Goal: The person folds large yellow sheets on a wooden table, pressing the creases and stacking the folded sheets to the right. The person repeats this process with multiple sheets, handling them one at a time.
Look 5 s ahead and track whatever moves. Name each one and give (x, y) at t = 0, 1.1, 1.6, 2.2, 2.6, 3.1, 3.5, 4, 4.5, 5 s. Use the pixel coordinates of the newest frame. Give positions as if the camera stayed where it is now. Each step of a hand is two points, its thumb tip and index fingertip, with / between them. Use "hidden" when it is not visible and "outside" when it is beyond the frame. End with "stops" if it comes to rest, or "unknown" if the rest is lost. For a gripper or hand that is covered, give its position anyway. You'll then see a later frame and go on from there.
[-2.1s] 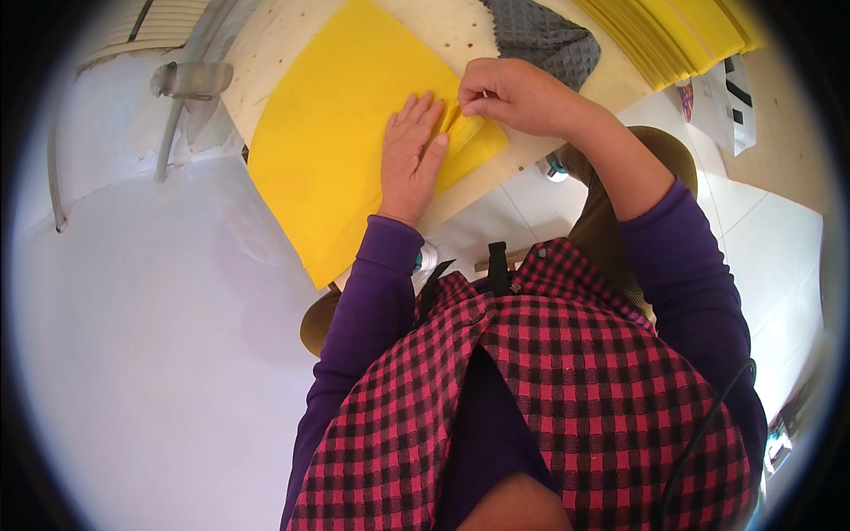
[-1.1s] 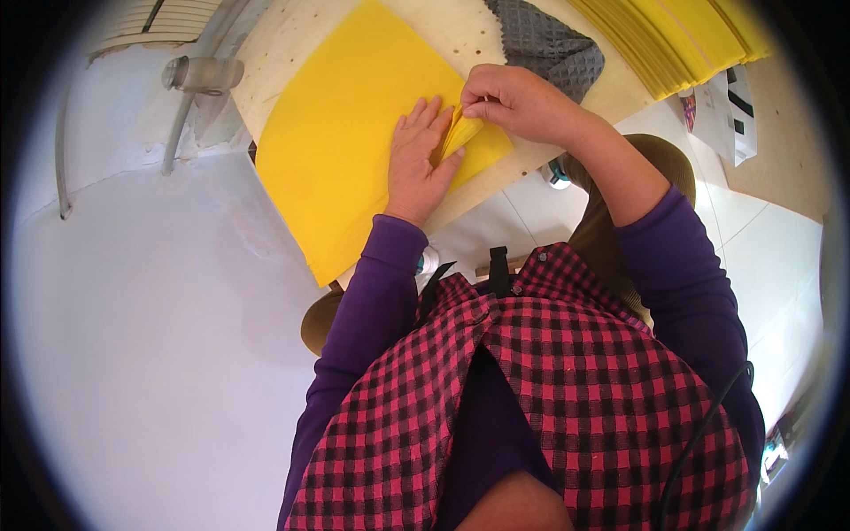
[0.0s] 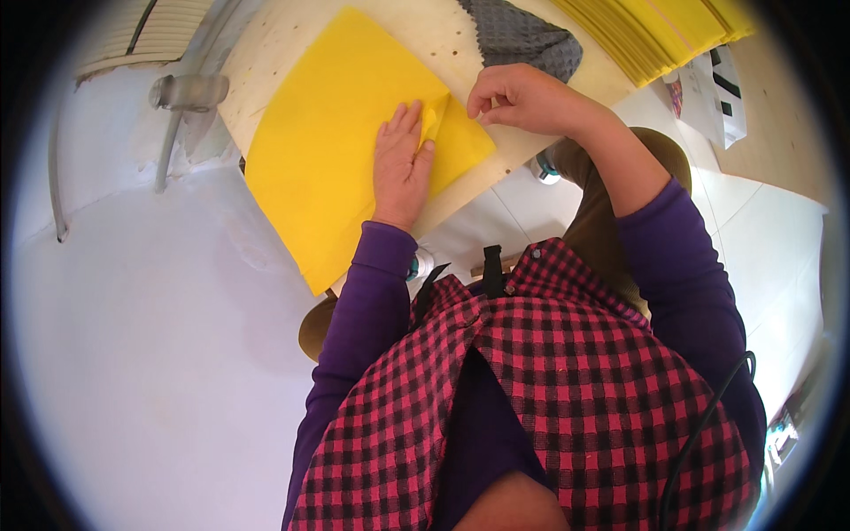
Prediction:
right hand: (488, 117)/(481, 112) (487, 135)/(485, 126) (528, 44)/(525, 29) (510, 28)/(521, 29) (487, 130)/(481, 118) (470, 120)/(472, 114) (464, 119)/(468, 113) (459, 121)/(462, 113) (454, 120)/(456, 113) (454, 115)/(454, 108)

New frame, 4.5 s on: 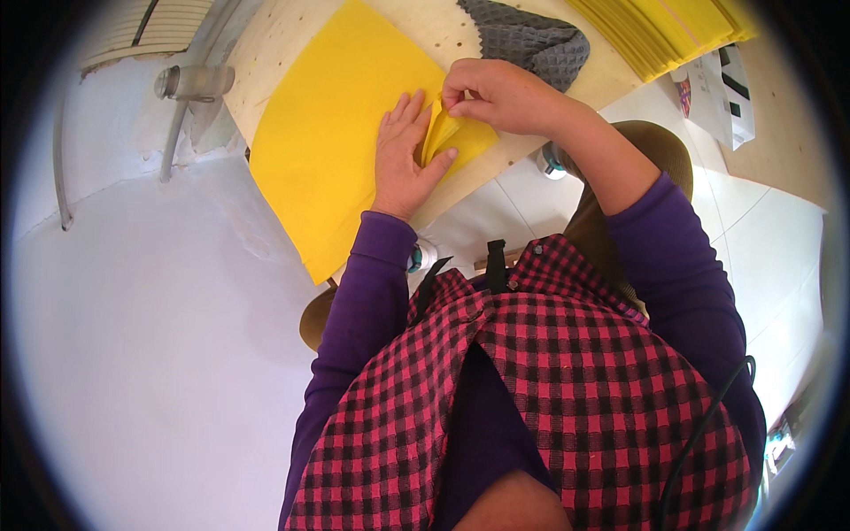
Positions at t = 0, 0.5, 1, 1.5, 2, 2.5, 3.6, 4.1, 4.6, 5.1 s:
right hand: (457, 111)/(459, 104) (457, 106)/(457, 99) (489, 129)/(481, 115) (467, 119)/(470, 110) (462, 118)/(468, 114) (459, 116)/(461, 115) (460, 113)/(456, 114) stops

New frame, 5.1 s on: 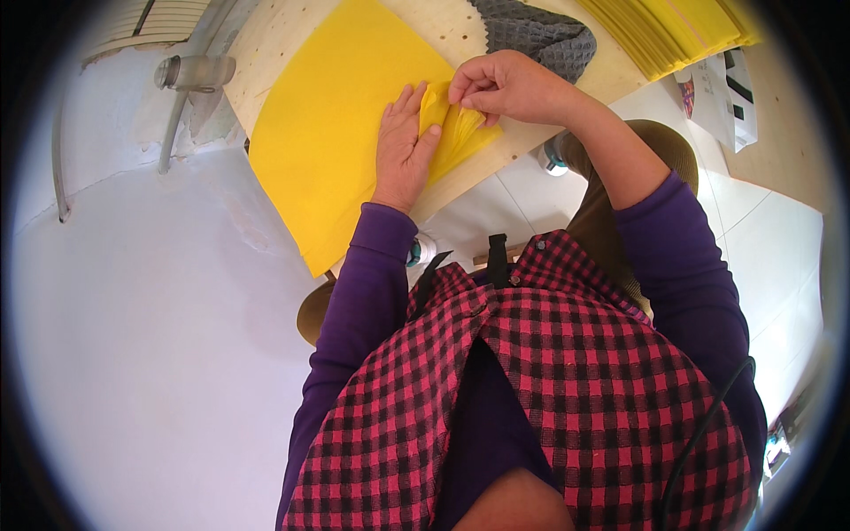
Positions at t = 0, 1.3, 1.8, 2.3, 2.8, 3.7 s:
bunch of large yellow sheets: (356, 130) (348, 130) (346, 134) (332, 131) (320, 126) (322, 121)
right hand: (464, 100)/(457, 102) (469, 96)/(446, 88) (461, 93)/(458, 86) (469, 80)/(465, 73) (446, 42)/(440, 38) (489, 14)/(490, 3)

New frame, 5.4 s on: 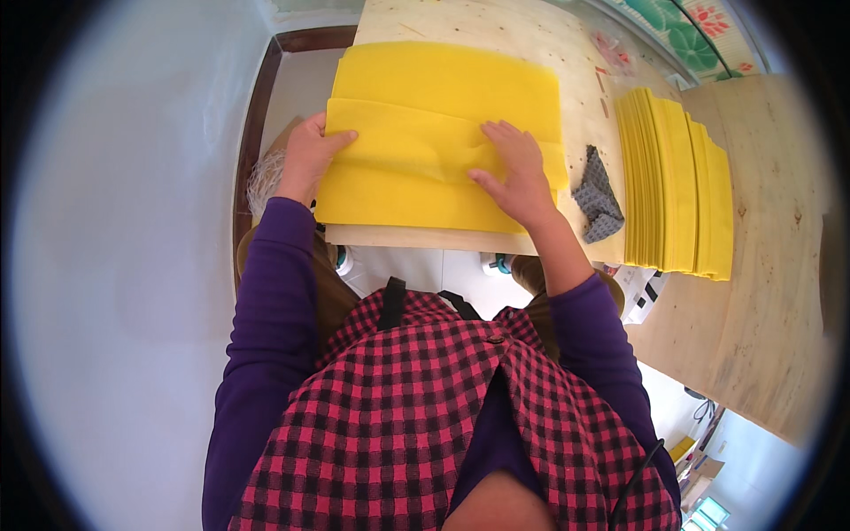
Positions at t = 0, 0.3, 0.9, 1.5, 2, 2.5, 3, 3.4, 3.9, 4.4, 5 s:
left hand: (353, 130)/(356, 118) (343, 109)/(354, 113) (348, 126)/(353, 116) (347, 124)/(348, 112) (345, 122)/(337, 100) (345, 128)/(337, 96) (342, 132)/(335, 100) (342, 127)/(335, 99) (344, 118)/(336, 93) (344, 125)/(336, 97) (346, 131)/(335, 101)
right hand: (477, 169)/(490, 133) (448, 207)/(455, 176) (513, 209)/(521, 185) (562, 170)/(574, 158) (577, 173)/(569, 160) (556, 176)/(574, 155) (538, 176)/(541, 136) (551, 173)/(550, 161) (546, 146)/(546, 142) stops

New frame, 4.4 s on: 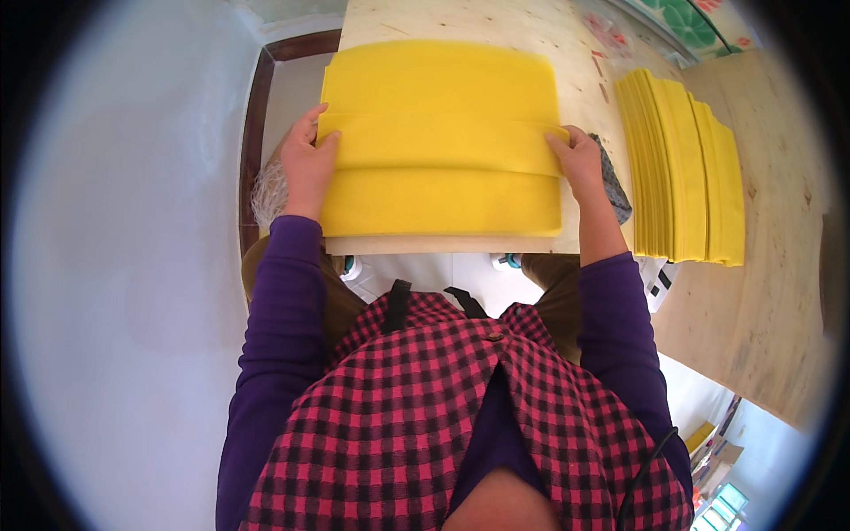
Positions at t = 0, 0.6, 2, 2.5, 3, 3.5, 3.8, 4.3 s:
left hand: (335, 134)/(325, 106) (339, 139)/(325, 110) (336, 140)/(320, 112) (365, 140)/(354, 107) (487, 155)/(466, 117) (394, 143)/(362, 108) unknown

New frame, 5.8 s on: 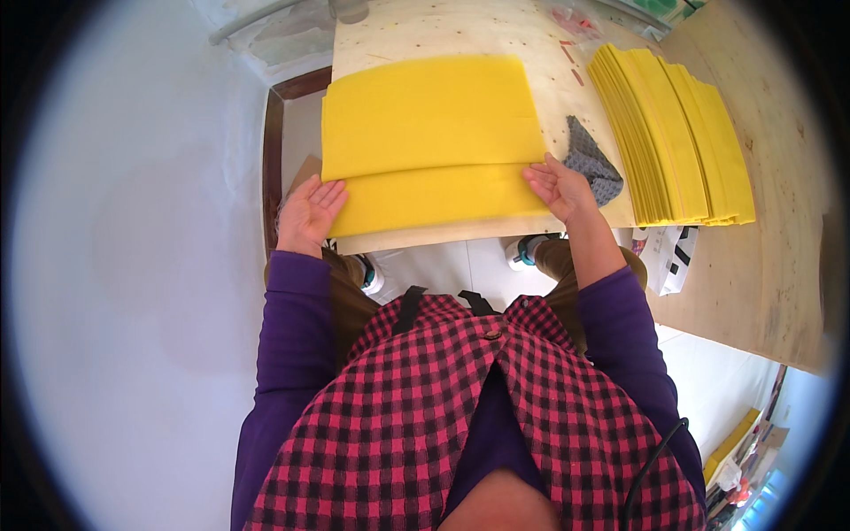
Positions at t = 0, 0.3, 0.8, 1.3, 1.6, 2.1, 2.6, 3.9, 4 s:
left hand: (314, 175)/(323, 177) (323, 172)/(326, 169) (321, 164)/(329, 164) (320, 163)/(328, 163) (322, 164)/(328, 162) (321, 164)/(329, 163) (327, 167)/(332, 162) (330, 101)/(334, 105) (331, 102)/(334, 105)
right hand: (547, 153)/(534, 165) (544, 153)/(537, 161) (554, 147)/(547, 154) (558, 142)/(550, 138) (559, 144)/(553, 139) (559, 142)/(554, 137) (548, 159)/(529, 167) (520, 79)/(522, 86) (520, 79)/(520, 85)

